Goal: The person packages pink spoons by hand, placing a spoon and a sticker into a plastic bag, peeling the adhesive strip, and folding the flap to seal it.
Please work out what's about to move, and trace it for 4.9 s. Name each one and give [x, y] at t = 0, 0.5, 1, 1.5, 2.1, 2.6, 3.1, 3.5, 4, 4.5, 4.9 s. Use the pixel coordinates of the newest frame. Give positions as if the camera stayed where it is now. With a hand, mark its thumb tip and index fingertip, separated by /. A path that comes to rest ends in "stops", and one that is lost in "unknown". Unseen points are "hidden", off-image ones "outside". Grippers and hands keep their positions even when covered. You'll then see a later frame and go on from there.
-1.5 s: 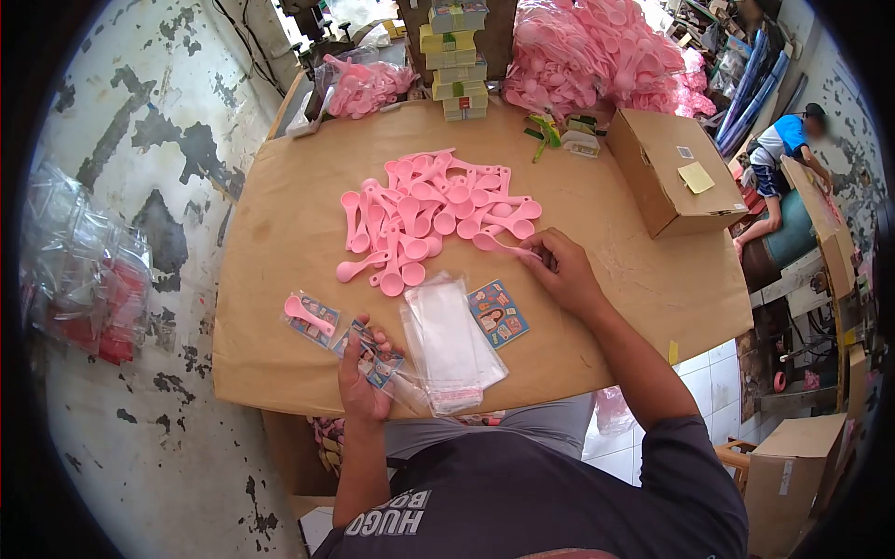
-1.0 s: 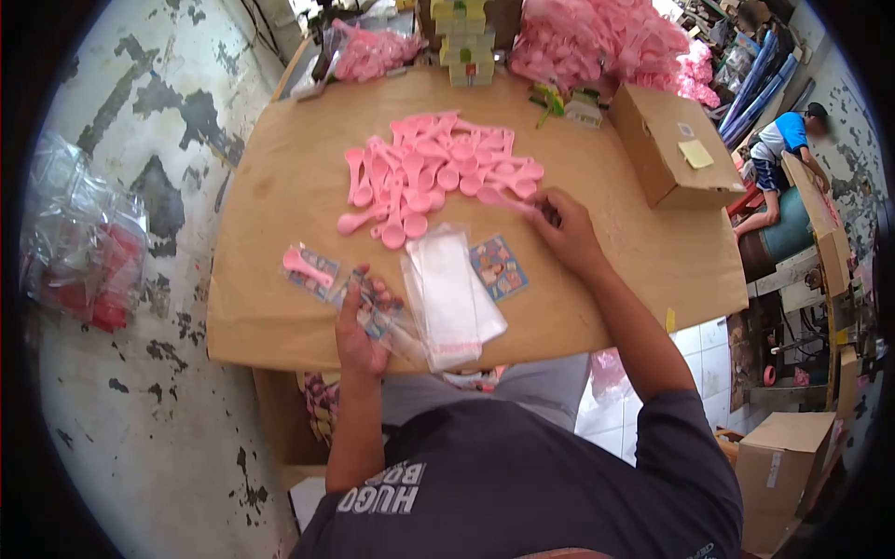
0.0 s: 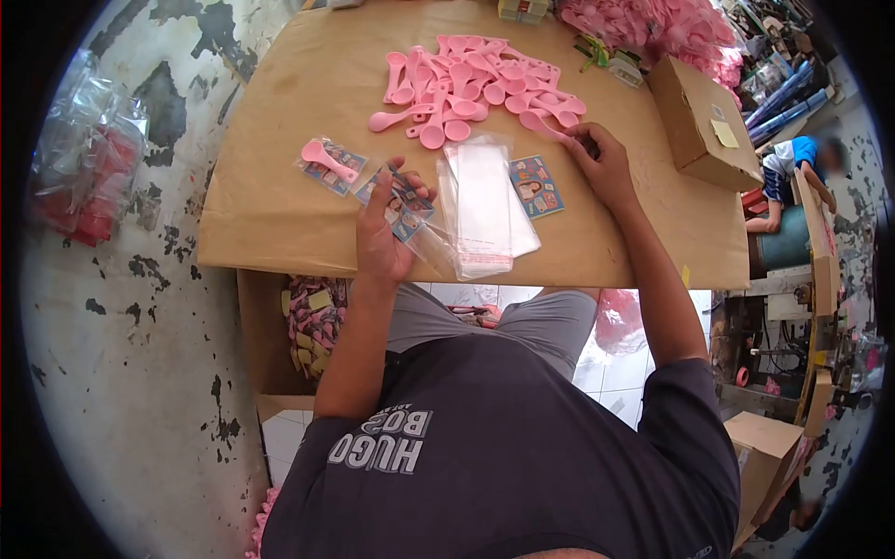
pink plastic spoon: [548, 130] [560, 131] [507, 245] [499, 210] [494, 198] [484, 197] [522, 192] [523, 212] hidden hidden hidden
clear bag with blue sticker inside: [403, 217] [402, 223] [425, 187] [490, 210] [500, 214] [496, 216] [542, 220] [520, 241] [526, 252] [527, 254] [509, 239]
left hand: [382, 171]/[401, 156] [368, 177]/[389, 159] [391, 145]/[410, 125] [467, 156]/[493, 148] [491, 167]/[516, 163] [481, 154]/[516, 150] [520, 188]/[527, 166] [524, 214]/[528, 190] [536, 233]/[533, 182] [537, 232]/[536, 192] [507, 202]/[512, 193]
right hand: [568, 138]/[569, 131] [581, 148]/[583, 136] [545, 258]/[540, 248] [536, 243]/[540, 227] [520, 236]/[548, 204] [564, 224]/[561, 191] [562, 208]/[581, 156] [535, 225]/[555, 169] [559, 194]/[566, 173] [630, 170]/[636, 163] [599, 204]/[586, 198]

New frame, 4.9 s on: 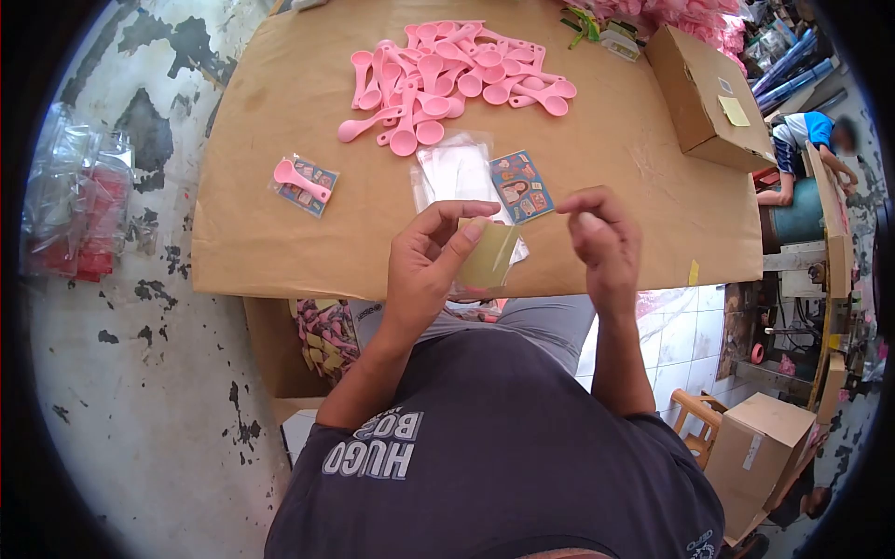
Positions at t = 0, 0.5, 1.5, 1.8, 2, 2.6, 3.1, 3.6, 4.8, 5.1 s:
clear bag with blue sticker inside: [487, 256] [489, 255] [518, 255] [345, 186] [331, 189] stops
clear plastic bag: hidden hidden hidden hidden [462, 220] [446, 268] [419, 232] [399, 216] [466, 226] [466, 235]
blue picture sticker: [522, 186] [522, 186] [522, 186] [522, 186] [522, 186] [522, 186] [522, 185] [550, 171] [456, 221] [454, 230]
left hand: [477, 221]/[485, 207] [476, 223]/[481, 206] [483, 267]/[490, 224] [336, 200]/[333, 176] [297, 221]/[314, 181] [435, 235]/[465, 238] [434, 231]/[436, 200] [401, 213]/[406, 184] [462, 221]/[466, 188] [441, 210]/[421, 151]
right hand: [586, 215]/[571, 207] [529, 224]/[522, 216] [525, 241]/[550, 193] [506, 231]/[514, 205] [487, 244]/[492, 220] [474, 289]/[473, 274] [522, 197]/[554, 188] [567, 168]/[570, 171] [498, 226]/[500, 214] [483, 230]/[477, 223]

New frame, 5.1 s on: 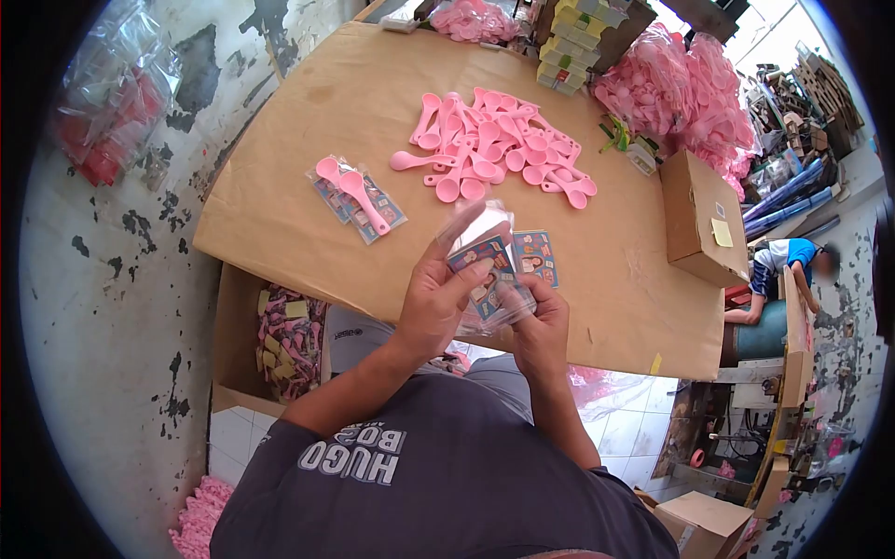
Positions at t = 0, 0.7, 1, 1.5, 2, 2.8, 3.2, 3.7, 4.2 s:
clear plastic bag: [489, 284] [519, 282] [500, 269] [395, 253] [407, 262] stops
blue picture sticker: [485, 277] [515, 271] [492, 253] [386, 243] [399, 251] stops
pink plastic spoon: [566, 189] [566, 189] [566, 189] [566, 189] [581, 202] [609, 228] [607, 234] [610, 246] [629, 255]
left hand: [486, 256]/[481, 203] [538, 263]/[546, 221] [520, 252]/[532, 227] [381, 214]/[397, 202] [405, 227]/[420, 218] stops
right hand: [506, 284]/[500, 277] [525, 291]/[535, 274] [516, 292]/[547, 271] [588, 212]/[591, 201] [552, 182]/[554, 168] [619, 198]/[621, 179] [636, 246]/[641, 248] [634, 263]/[639, 266] [649, 278]/[653, 280]

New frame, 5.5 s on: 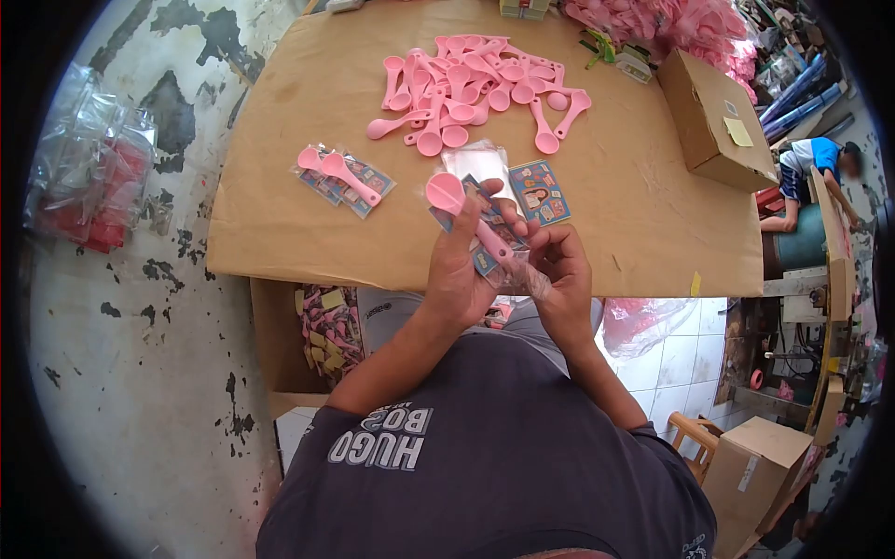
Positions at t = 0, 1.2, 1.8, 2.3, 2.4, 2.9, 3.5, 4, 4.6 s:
clear plastic bag: [480, 235] [523, 237] [510, 265] [515, 272] [512, 270] [511, 269] [519, 278] [496, 262] [521, 270]
blue picture sticker: [477, 231] [523, 245] [510, 271] [514, 278] [512, 275] [510, 274] [518, 281] [496, 263] [521, 273]
pink plastic spoon: [470, 218] [527, 209] hidden hidden hidden hidden hidden hidden hidden
left hand: [464, 193]/[498, 182] [509, 218]/[519, 185] [517, 250]/[512, 194] [525, 261]/[526, 204] [520, 263]/[520, 207] [520, 249]/[513, 192] [527, 257]/[520, 210] [493, 235]/[497, 223] [500, 242]/[507, 227]
right hand: [515, 258]/[531, 239] [536, 233]/[555, 181] [536, 209]/[537, 186] [548, 212]/[549, 197] [549, 208]/[555, 194] [543, 208]/[546, 191] [603, 189]/[605, 181] [538, 235]/[532, 222] [555, 237]/[544, 231]

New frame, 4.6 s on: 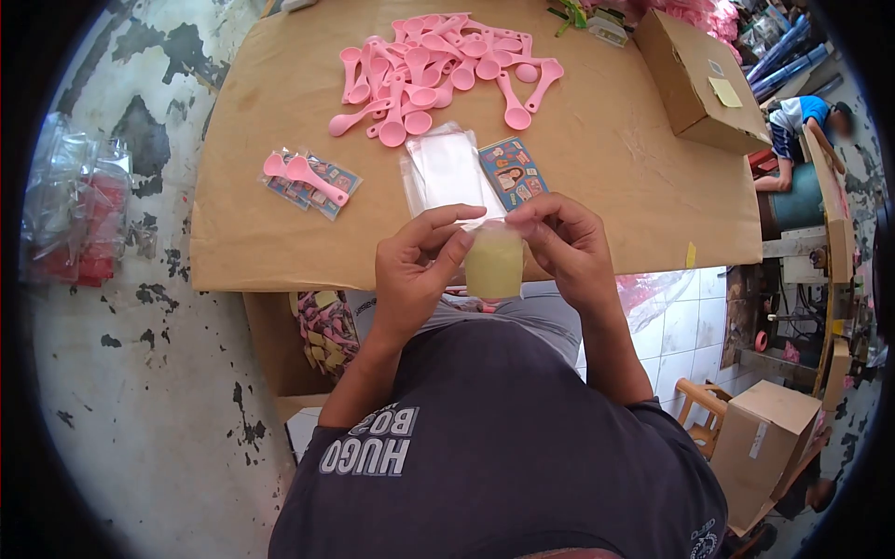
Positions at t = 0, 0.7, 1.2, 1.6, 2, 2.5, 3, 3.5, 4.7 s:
clear plastic bag: [494, 261] [486, 258] [330, 160] [328, 152] [321, 142] stops
blue picture sticker: [494, 264] [487, 259] [334, 164] [332, 154] [324, 145] stops
pink plastic spoon: hidden hidden [325, 156] [325, 148] [317, 139] stops
clear plastic bag: hidden [445, 195] [445, 195] [440, 205] [432, 200] [422, 213] [361, 194] [389, 196] [445, 227]
blue picture sticker: [513, 173] [513, 173] [513, 173] [513, 173] [513, 173] [514, 172] [538, 167] [476, 215] [456, 234]
left hand: [468, 233]/[475, 216] [484, 263]/[485, 223] [310, 187]/[328, 159] [324, 186]/[332, 165] [424, 213]/[440, 207] [429, 200]/[439, 173] [415, 193]/[424, 163] [424, 190]/[435, 162] [428, 196]/[405, 141]
right hand: [528, 221]/[516, 216] [508, 243]/[525, 218] [475, 241]/[483, 215] [482, 217]/[484, 207] [493, 224]/[487, 210] [519, 179]/[550, 171] [545, 166]/[549, 160] [510, 211]/[505, 206] [475, 231]/[479, 228]

